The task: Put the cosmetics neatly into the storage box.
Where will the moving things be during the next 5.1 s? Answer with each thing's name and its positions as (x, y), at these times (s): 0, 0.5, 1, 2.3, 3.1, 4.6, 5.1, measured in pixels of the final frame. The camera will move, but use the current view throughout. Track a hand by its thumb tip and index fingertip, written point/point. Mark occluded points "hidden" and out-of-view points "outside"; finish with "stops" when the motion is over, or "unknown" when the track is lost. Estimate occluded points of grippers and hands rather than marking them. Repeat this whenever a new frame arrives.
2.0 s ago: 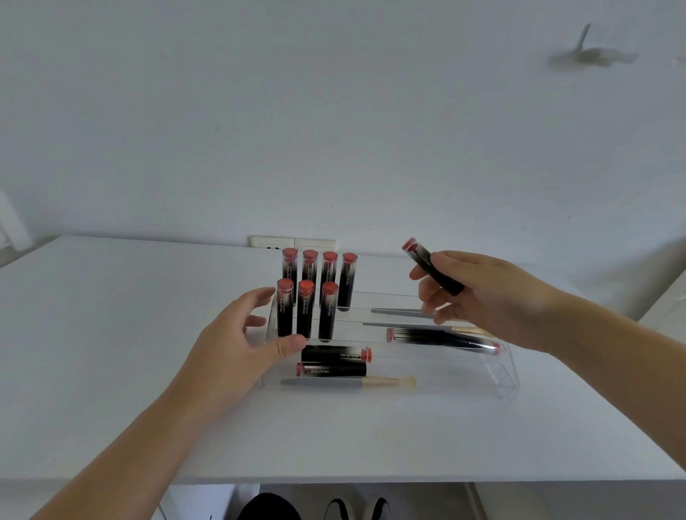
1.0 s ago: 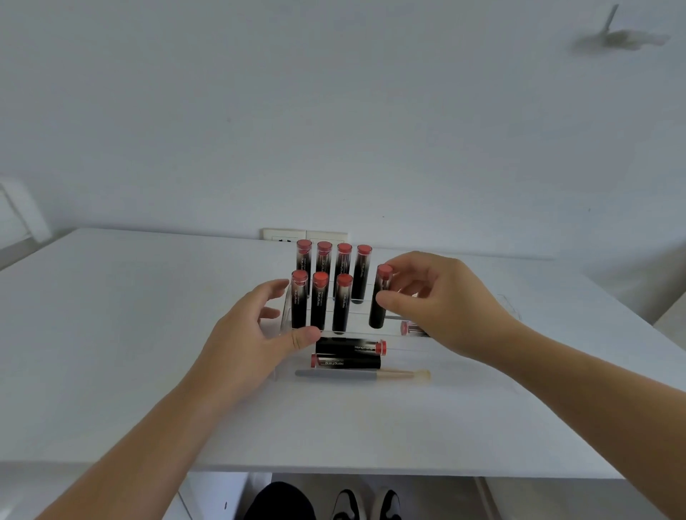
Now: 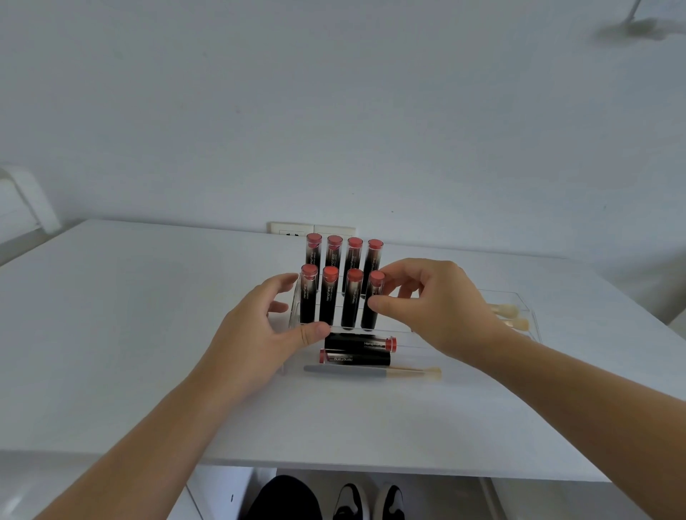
black lipstick with red cap: (360, 342) (360, 342) (360, 342) (359, 341) (315, 317) (304, 332) (305, 331)
black lipstick with red cap: (355, 357) (355, 357) (355, 357) (355, 357) (355, 357) hidden (339, 338)
left hand: (327, 325)/(299, 269) (327, 324)/(298, 268) (326, 324)/(298, 268) (341, 358)/(335, 339) (319, 330)/(319, 277) (310, 338)/(313, 296) (310, 347)/(310, 300)
right hand: (370, 297)/(371, 285) (369, 298)/(372, 284) (372, 297)/(372, 279) (396, 348)/(401, 348) (376, 334)/(358, 327) (359, 341)/(355, 352) (342, 321)/(334, 321)

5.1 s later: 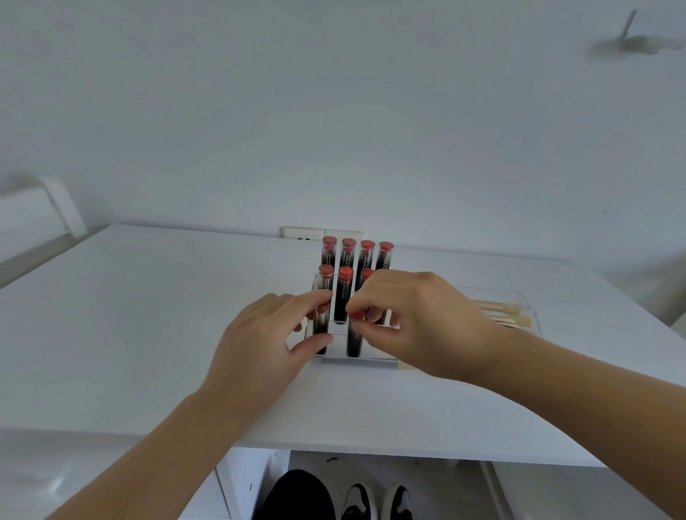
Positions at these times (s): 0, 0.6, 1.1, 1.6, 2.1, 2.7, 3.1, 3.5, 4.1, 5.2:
black lipstick with red cap: (322, 327) (320, 328) (320, 328) (320, 327) (321, 326) (322, 325) (322, 325) (322, 325) (323, 326) (333, 344)
black lipstick with red cap: (355, 332) (342, 330) stops
black lipstick with red cap: (510, 333) (510, 333) (510, 333) (510, 333) (510, 333) (492, 326) (482, 320) (484, 298) (442, 314) (382, 324)
left hand: (326, 342)/(326, 298) (327, 342)/(325, 297) (330, 340)/(328, 294) (332, 341)/(328, 293) (331, 343)/(325, 290) (330, 344)/(324, 289) (329, 345)/(322, 291) (330, 345)/(323, 291) (331, 344)/(324, 291) (376, 312)/(383, 287)
right hand: (358, 316)/(350, 316) (352, 312)/(342, 310) (344, 310)/(338, 310) (346, 315)/(337, 307) (364, 312)/(363, 305) (477, 331)/(469, 321) (478, 324)/(477, 320) (488, 281)/(475, 273) (468, 312)/(483, 310) (418, 340)/(402, 334)

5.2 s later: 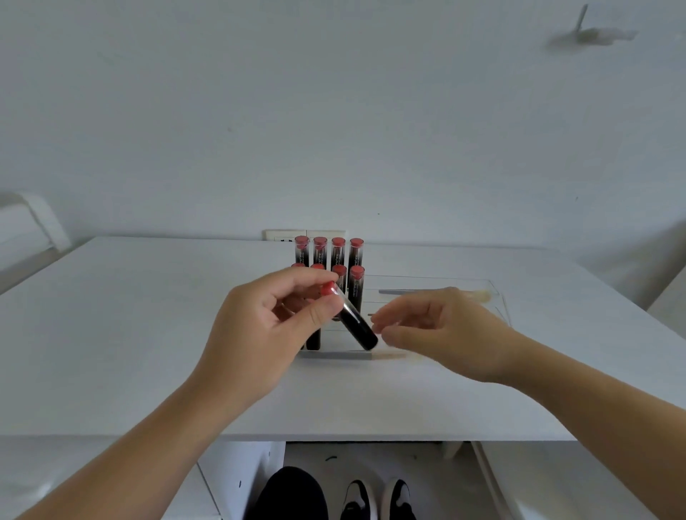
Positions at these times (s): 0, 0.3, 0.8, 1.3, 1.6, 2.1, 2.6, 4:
black lipstick with red cap: (350, 316) (337, 315) (341, 311) (349, 321) (346, 323) (338, 325) stops
black lipstick with red cap: (418, 316) (418, 316) (418, 316) (418, 316) (418, 316) (411, 319) (422, 319) (462, 300)
gray-handled makeup brush: (358, 355) (358, 355) (431, 356) (444, 351) stops
left hand: (337, 304)/(343, 280) (330, 304)/(333, 283) (340, 302)/(343, 285) (354, 311)/(349, 296) (352, 312)/(346, 296) (351, 320)/(333, 304) (334, 329)/(324, 298) (340, 329)/(327, 299)
right hand: (385, 330)/(370, 325) (379, 360)/(361, 341) (439, 356)/(428, 345) (419, 311)/(409, 309) (396, 316)/(378, 314) (399, 315)/(387, 316) (409, 318)/(411, 320) (453, 284)/(444, 281)

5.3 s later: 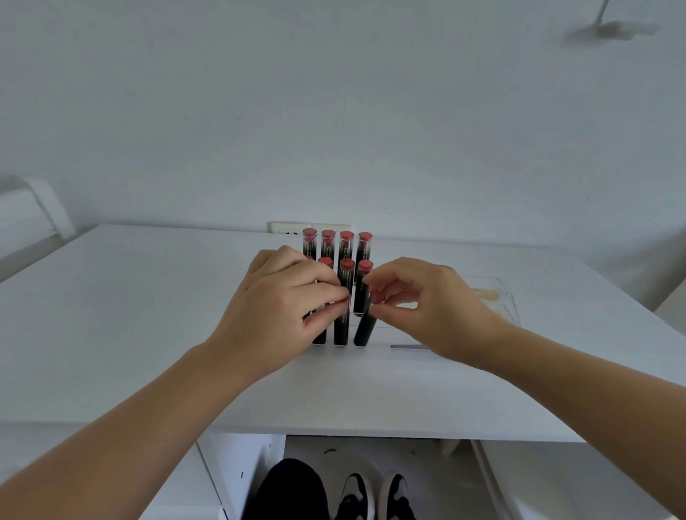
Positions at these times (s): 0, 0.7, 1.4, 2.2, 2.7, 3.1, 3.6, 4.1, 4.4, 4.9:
left hand: (340, 300)/(342, 294) (341, 310)/(344, 297) (338, 308)/(338, 293) (304, 290)/(316, 282) (316, 302)/(321, 290) (324, 304)/(323, 290) stops
right hand: (375, 307)/(365, 286) (368, 303)/(364, 297) (366, 302)/(357, 299) (367, 305)/(360, 302) (410, 294)/(403, 291) (418, 298)/(412, 298) (417, 298)/(411, 301) (417, 300)/(413, 304) (417, 302)/(412, 306) (414, 322)/(413, 330)

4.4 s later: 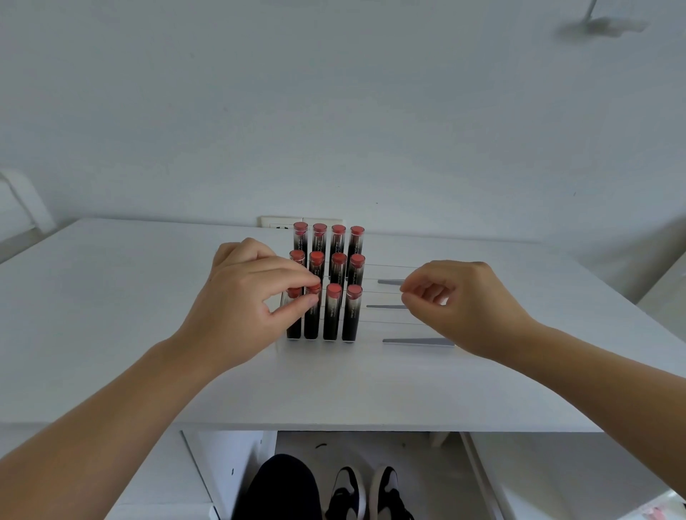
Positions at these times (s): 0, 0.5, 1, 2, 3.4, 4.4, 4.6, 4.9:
thin gray-handled makeup brush: (393, 307) (393, 307) (393, 307) (393, 307) (416, 314) (462, 335) (462, 346) (453, 337)
left hand: (315, 294)/(315, 283) (317, 297)/(316, 281) (317, 295)/(318, 284) (268, 268)/(275, 250) (293, 279)/(301, 272) stops
right hand: (409, 296)/(404, 300) (406, 316)/(405, 323) (384, 271)/(383, 276) (373, 259)/(372, 256) (428, 307)/(436, 311) (454, 334)/(446, 329) (448, 338)/(435, 327) (444, 335)/(439, 338)

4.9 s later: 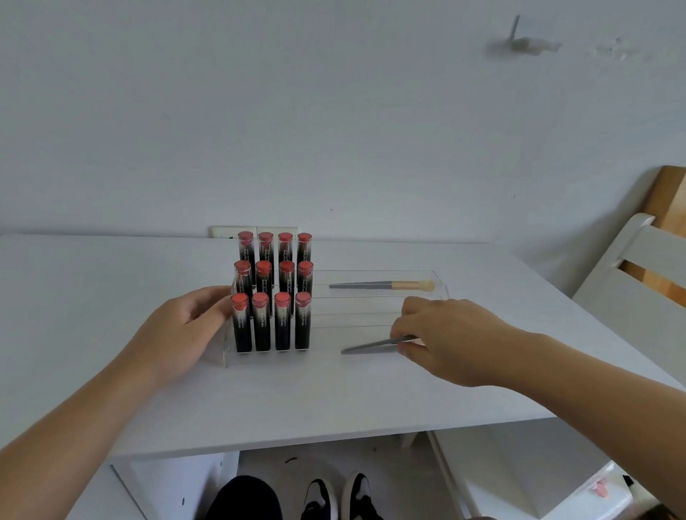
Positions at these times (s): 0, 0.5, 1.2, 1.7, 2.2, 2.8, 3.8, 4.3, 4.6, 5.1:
gray-handled makeup brush: (394, 344) (393, 345) (403, 293) (391, 300) (384, 305) stops
thin gray-handled makeup brush: (404, 340) (403, 342) (405, 290) (399, 304) (396, 295) (388, 335) (382, 328) (382, 328) (382, 328) (378, 320)
left hand: (240, 291)/(252, 285) (239, 291)/(254, 285) (239, 290)/(252, 284) (240, 291)/(253, 284) (239, 292)/(253, 285) (239, 293)/(255, 287) (236, 289)/(251, 282) (229, 279)/(239, 281) (229, 281)/(243, 283) (228, 285)/(241, 284)
right hand: (394, 339)/(391, 342) (393, 338)/(387, 340) (399, 293)/(396, 293) (392, 297)/(384, 301) (383, 297)/(387, 299) (397, 333)/(386, 327) (452, 286)/(434, 288) (434, 289)/(424, 292) (415, 313)/(414, 311) (404, 326)/(411, 329)

